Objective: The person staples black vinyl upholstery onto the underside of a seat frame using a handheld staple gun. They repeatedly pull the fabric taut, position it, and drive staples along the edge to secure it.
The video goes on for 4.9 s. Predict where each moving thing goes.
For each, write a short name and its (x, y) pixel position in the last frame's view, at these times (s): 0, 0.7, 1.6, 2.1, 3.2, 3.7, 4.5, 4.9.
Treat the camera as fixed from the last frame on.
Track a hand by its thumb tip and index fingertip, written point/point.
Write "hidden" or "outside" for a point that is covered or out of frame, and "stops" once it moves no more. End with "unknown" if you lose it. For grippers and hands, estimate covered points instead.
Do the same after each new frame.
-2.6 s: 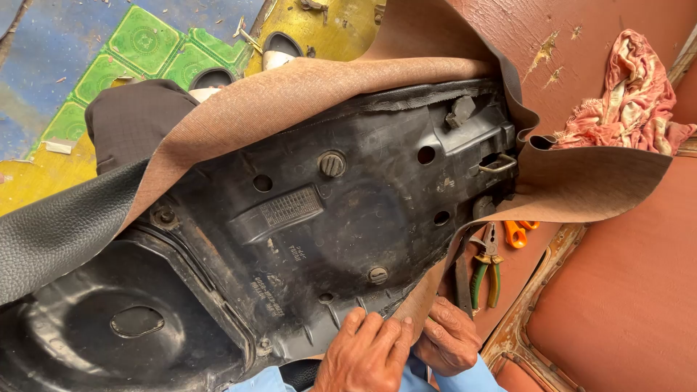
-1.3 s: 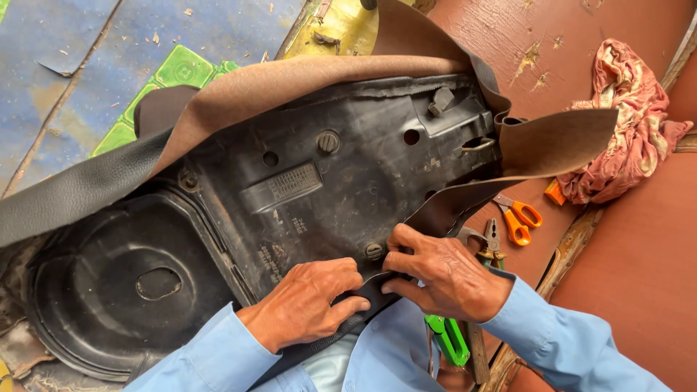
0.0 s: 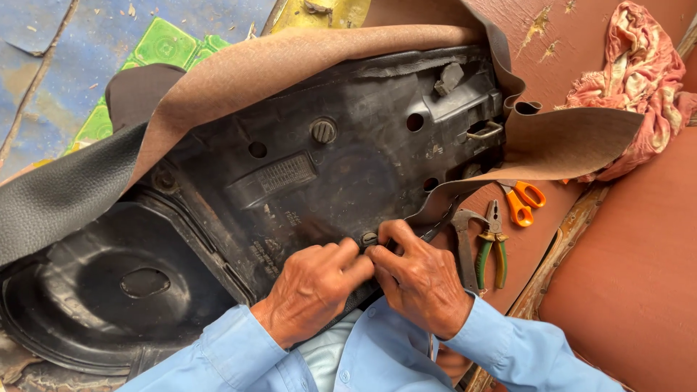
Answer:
black motorcycle seat with vinyl cover: (279, 180) (284, 189) (287, 187) (284, 185) (286, 186) (284, 183) (285, 179) (297, 178)
green staple gun: (445, 314) (445, 314) (445, 314) (445, 314) (445, 314) (445, 314) (441, 293) (447, 300)
left hand: (351, 274)/(360, 271) (353, 281)/(357, 276) (338, 304)/(339, 297) (333, 296)/(333, 298) (340, 297)/(335, 281) (337, 296)/(363, 277) stops
right hand: (376, 269)/(373, 256) (344, 332)/(374, 283) (345, 310)/(369, 277) (363, 324)/(354, 303) (362, 309)/(348, 298) (362, 307)/(352, 299) (435, 311)/(450, 292) (439, 322)/(456, 304)

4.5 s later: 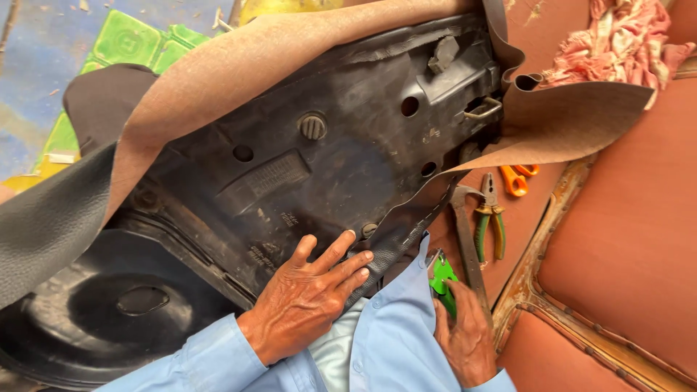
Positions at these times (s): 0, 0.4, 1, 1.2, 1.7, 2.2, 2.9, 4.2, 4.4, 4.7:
black motorcycle seat with vinyl cover: (272, 181) (286, 179) (291, 188) (297, 191) (313, 202) (322, 223) (292, 193) (274, 183) (273, 186) (269, 186)
green staple gun: (443, 283) (446, 287) (411, 314) (406, 307) (401, 303) (398, 305) (455, 306) stops
left hand: (336, 293)/(362, 270) (337, 296)/(362, 271) (347, 301)/(366, 273) (347, 302)/(365, 274) (354, 309)/(365, 280) (363, 318)/(355, 299) (343, 314)/(369, 288) (376, 311)/(373, 285) (378, 314)/(376, 285) (378, 322)/(373, 286)
right hand: (438, 300)/(451, 280) (442, 308)/(458, 288) (418, 342)/(427, 324) (413, 340)/(430, 331) (405, 339)/(424, 324) (419, 347)/(426, 329) (455, 329)/(456, 301) (480, 245)/(506, 231) (477, 243)/(502, 230) (463, 271)/(482, 254)

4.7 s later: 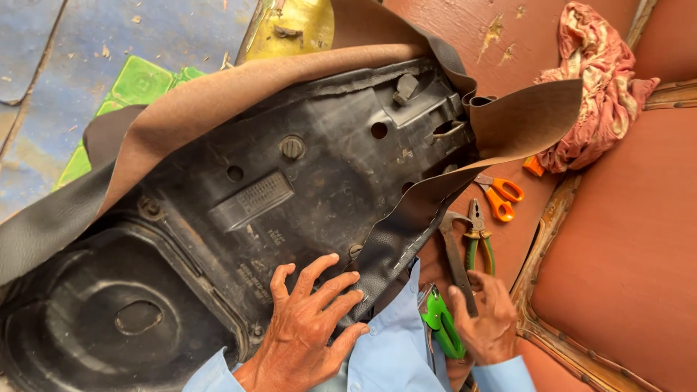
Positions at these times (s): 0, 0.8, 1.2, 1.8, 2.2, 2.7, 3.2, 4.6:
black motorcycle seat with vinyl cover: (258, 199) (265, 198) (267, 199) (278, 198) (281, 197) (286, 198) (277, 198) (272, 203)
pliers with green and yellow handles: (478, 237) (491, 237) (492, 283) (430, 318) (429, 307) (438, 308) (434, 319) (492, 271)
left hand: (364, 335)/(358, 298) (373, 312)/(368, 295) (370, 328)/(364, 290) (376, 326)/(368, 288) (375, 327)/(368, 288) (377, 325)/(368, 286) (375, 324)/(365, 285) (374, 324)/(346, 275)
right hand: (455, 288)/(473, 271) (493, 253)/(505, 239) (499, 294)/(490, 256) (442, 349)/(444, 360) (450, 335)/(471, 347) (463, 328)/(456, 313) (439, 348)/(445, 362) (479, 273)/(477, 262)

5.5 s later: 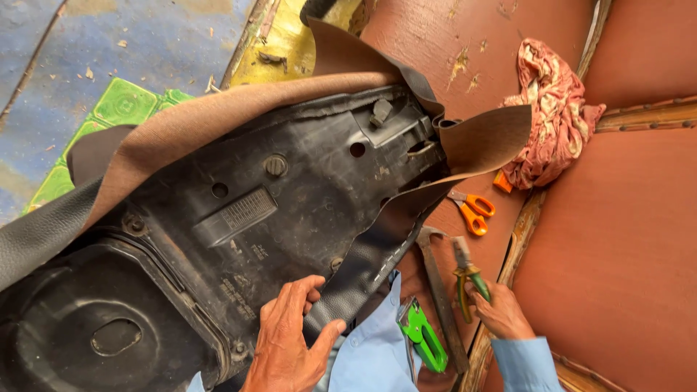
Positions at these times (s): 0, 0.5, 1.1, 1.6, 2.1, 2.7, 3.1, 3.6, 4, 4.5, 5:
pliers with green and yellow handles: (467, 274) (467, 275) (430, 271) stops
left hand: (341, 325)/(322, 275) (341, 322)/(305, 265) (345, 332)/(338, 324) (351, 346)/(347, 342) (340, 336)/(333, 298) (328, 319)/(319, 316) (318, 308)/(311, 313) (322, 293)/(314, 280) (326, 292)/(319, 278) (323, 289)/(320, 276) (327, 305)/(344, 280)
right hand: (473, 287)/(467, 288) (462, 288)/(477, 273) (363, 307)/(322, 271) (376, 311)/(369, 304) (368, 305)/(361, 295) (350, 292)/(343, 283) (339, 293)/(330, 286) (334, 283)/(338, 277) (359, 304)/(351, 297) (355, 311)/(341, 304) (356, 309)/(342, 303)

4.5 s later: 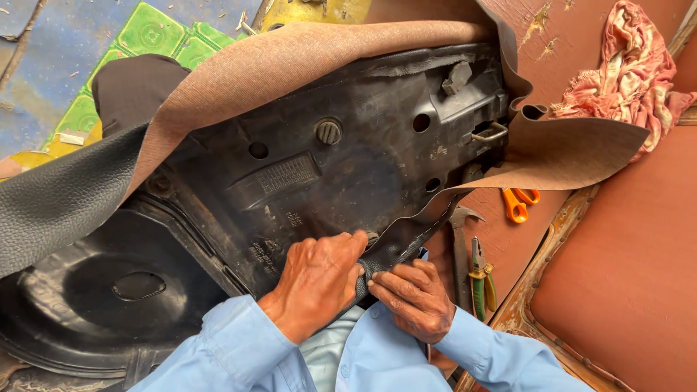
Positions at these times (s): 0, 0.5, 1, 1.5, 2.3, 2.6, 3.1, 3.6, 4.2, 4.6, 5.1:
black motorcycle seat with vinyl cover: (281, 179) (280, 179) (278, 179) (279, 179) (278, 174) (270, 174) (274, 179) (291, 181) (307, 190) (319, 197) (319, 195)
green staple gun: (444, 325) (444, 325) (444, 325) (444, 325) (444, 325) (444, 325) (435, 306) (412, 318) (420, 311) (420, 311) (422, 319)
left hand: (357, 264)/(355, 251) (359, 281)/(380, 258) (363, 279)/(359, 271) (353, 275)/(352, 273) (356, 265)/(354, 260) (358, 259)/(358, 259) (358, 260)/(358, 261) (359, 265)/(357, 264) (366, 266)/(366, 264) (372, 274)/(372, 271) (370, 273)/(369, 271)
right hand: (385, 289)/(373, 282) (386, 287)/(374, 281) (390, 285)/(383, 279) (378, 290)/(373, 282) (377, 283)/(367, 274) (430, 269)/(423, 256) (422, 326)/(438, 313) (401, 338)/(410, 319) (410, 332)/(436, 309) (419, 337)/(424, 304) (420, 348)/(430, 309)

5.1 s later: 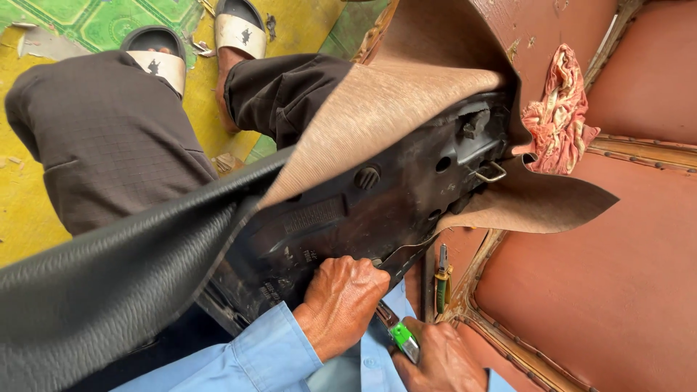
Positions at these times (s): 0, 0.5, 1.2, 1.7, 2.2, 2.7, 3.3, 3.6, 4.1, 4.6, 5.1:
black motorcycle seat with vinyl cover: (309, 219) (306, 221) (308, 226) (302, 200) (306, 181) (298, 179) (303, 182) (296, 178) (293, 186) (301, 206) (307, 218)
green staple gun: (400, 334) (394, 323) (393, 321) (415, 327) (459, 306) (466, 322) (457, 318) (461, 315) (458, 300) (438, 289) (427, 288)
left hand: (360, 299)/(361, 298) (357, 298)/(357, 300) (393, 306)/(376, 273) (390, 340)/(372, 282) (385, 286)/(391, 265) (401, 272)/(390, 252) (408, 262)/(406, 244) (402, 266)/(390, 259) (388, 264)/(391, 262) (390, 276)/(391, 266) (421, 304)/(395, 261)
right hand: (398, 362)/(404, 322) (393, 348)/(406, 309) (387, 340)/(393, 318) (392, 339)/(392, 314) (428, 320)/(423, 309) (420, 332)/(417, 312) (415, 335)/(418, 310) (418, 334)/(417, 307) (416, 322)/(420, 302) (429, 332)/(437, 310) (420, 333)/(437, 292)

